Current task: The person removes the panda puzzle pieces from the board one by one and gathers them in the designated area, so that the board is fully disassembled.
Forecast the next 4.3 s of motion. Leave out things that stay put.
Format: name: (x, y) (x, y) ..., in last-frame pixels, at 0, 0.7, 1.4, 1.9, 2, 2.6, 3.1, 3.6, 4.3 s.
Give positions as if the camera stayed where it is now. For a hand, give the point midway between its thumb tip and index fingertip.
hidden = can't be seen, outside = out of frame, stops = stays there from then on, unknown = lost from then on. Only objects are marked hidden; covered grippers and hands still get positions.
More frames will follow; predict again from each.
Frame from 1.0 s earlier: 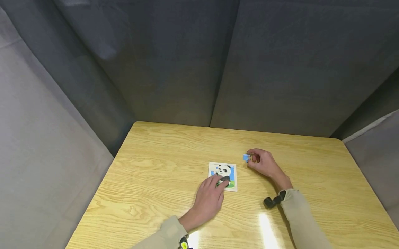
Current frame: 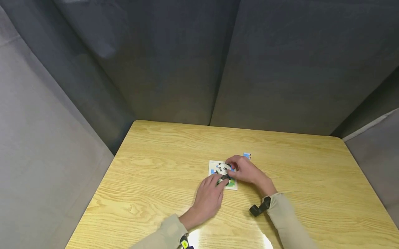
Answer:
white panda forehead puzzle piece: (223, 167) (222, 167) (221, 166) (221, 166) (221, 166) (221, 166) (221, 166) (222, 166) (240, 160)
right hand: (232, 167) (228, 165) (228, 165) (228, 164) (228, 164) (228, 166) (227, 167) (230, 167) (246, 160)

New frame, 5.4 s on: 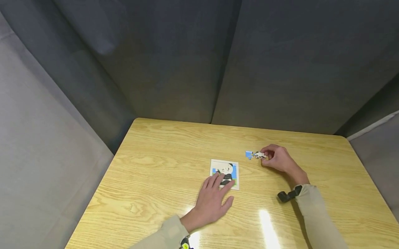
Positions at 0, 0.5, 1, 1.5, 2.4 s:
right hand: (266, 156) (267, 156) (266, 155) (250, 163) (238, 169)

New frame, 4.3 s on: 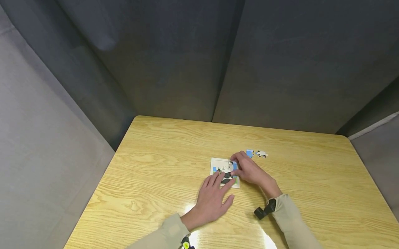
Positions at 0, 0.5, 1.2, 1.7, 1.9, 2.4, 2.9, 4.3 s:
blue puzzle piece with panda ear: (233, 165) (232, 165) (232, 167) (234, 166) (238, 165) (259, 159) (272, 156) (273, 156)
right hand: (236, 165) (235, 165) (235, 167) (237, 166) (242, 165) (262, 159) (275, 156) (275, 157)

